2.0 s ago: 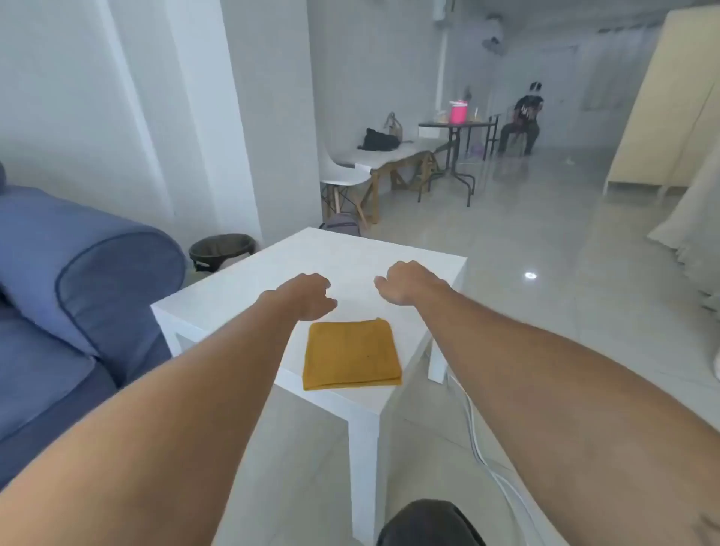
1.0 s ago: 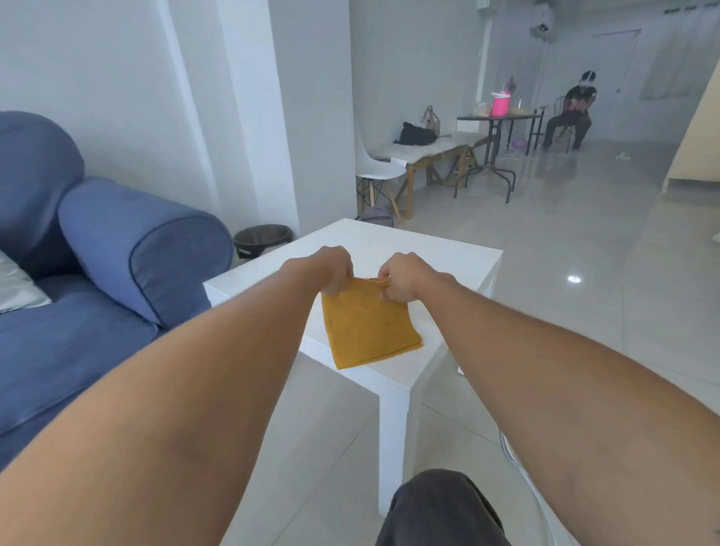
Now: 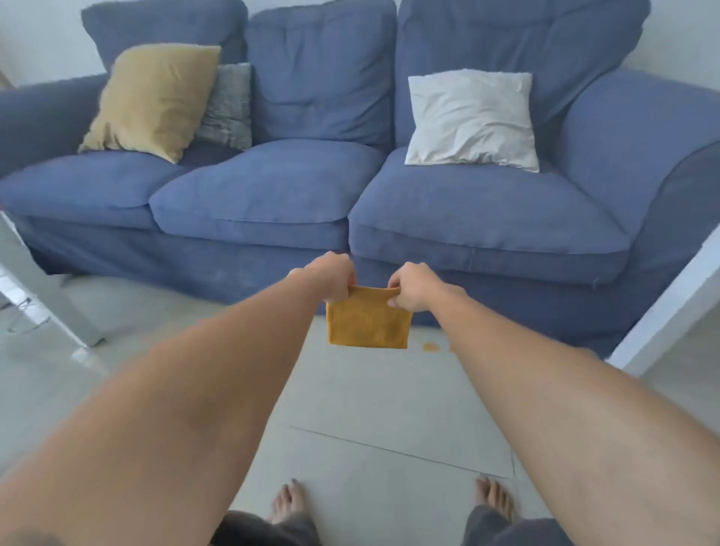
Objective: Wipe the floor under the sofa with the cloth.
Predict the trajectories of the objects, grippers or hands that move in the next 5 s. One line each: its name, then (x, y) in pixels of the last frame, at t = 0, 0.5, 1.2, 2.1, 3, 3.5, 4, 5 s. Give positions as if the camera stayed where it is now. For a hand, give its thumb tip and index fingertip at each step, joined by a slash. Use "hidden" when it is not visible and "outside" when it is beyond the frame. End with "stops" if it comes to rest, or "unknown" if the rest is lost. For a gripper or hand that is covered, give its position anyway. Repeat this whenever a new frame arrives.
folded yellow cloth: (369, 317) (339, 328) (336, 348) (317, 369) (362, 406) (379, 347) (421, 416) (455, 382)
left hand: (336, 292)/(349, 298) (315, 316)/(327, 315) (357, 343)/(357, 328) (339, 363)/(339, 346) (387, 408)/(387, 385) (402, 343)/(397, 328) (449, 421)/(448, 397) (482, 387)/(480, 367)
right hand: (387, 305)/(386, 298) (360, 324)/(353, 321) (367, 375)/(370, 364) (393, 391)/(396, 375) (448, 405)/(456, 393) (450, 407)/(457, 391) (483, 418)/(491, 404) (501, 420)/(506, 405)

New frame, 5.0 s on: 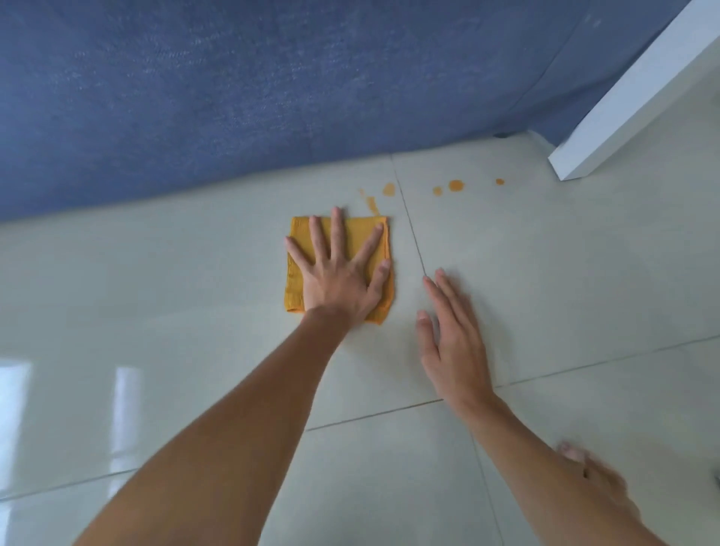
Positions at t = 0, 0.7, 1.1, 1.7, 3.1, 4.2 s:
folded yellow cloth: (340, 267) (305, 218) (405, 263) (351, 223) (527, 249) (28, 387)
left hand: (386, 261)/(377, 224) (348, 205)/(331, 175) (452, 269)/(450, 231) (397, 214)/(382, 182) (577, 262)/(575, 228) (87, 360)/(70, 315)
right hand: (426, 312)/(431, 279) (465, 307)/(476, 273) (498, 301)/(501, 272) (509, 304)/(520, 273) (613, 268)/(609, 250) (255, 346)/(267, 307)

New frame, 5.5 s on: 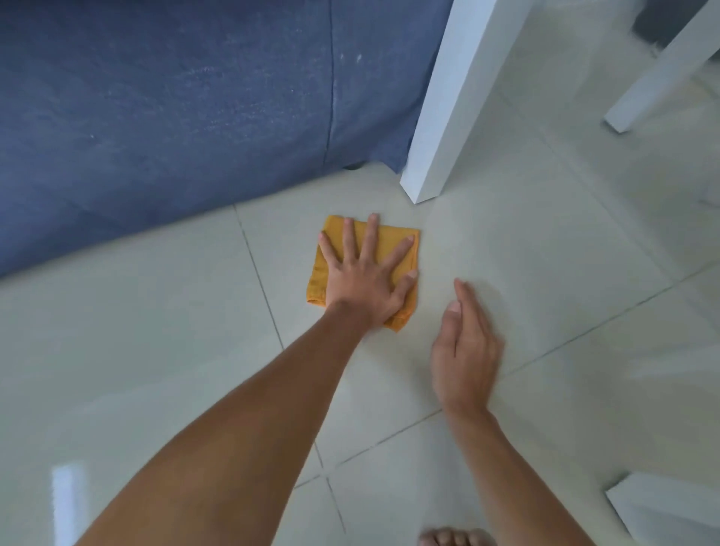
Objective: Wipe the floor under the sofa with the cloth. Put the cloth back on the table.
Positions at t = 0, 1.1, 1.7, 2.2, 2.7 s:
folded yellow cloth: (366, 270) (344, 427) hidden hidden hidden
left hand: (415, 270)/(408, 233) (304, 351)/(325, 347) unknown
right hand: (456, 306)/(459, 282) (374, 388)/(370, 349) unknown

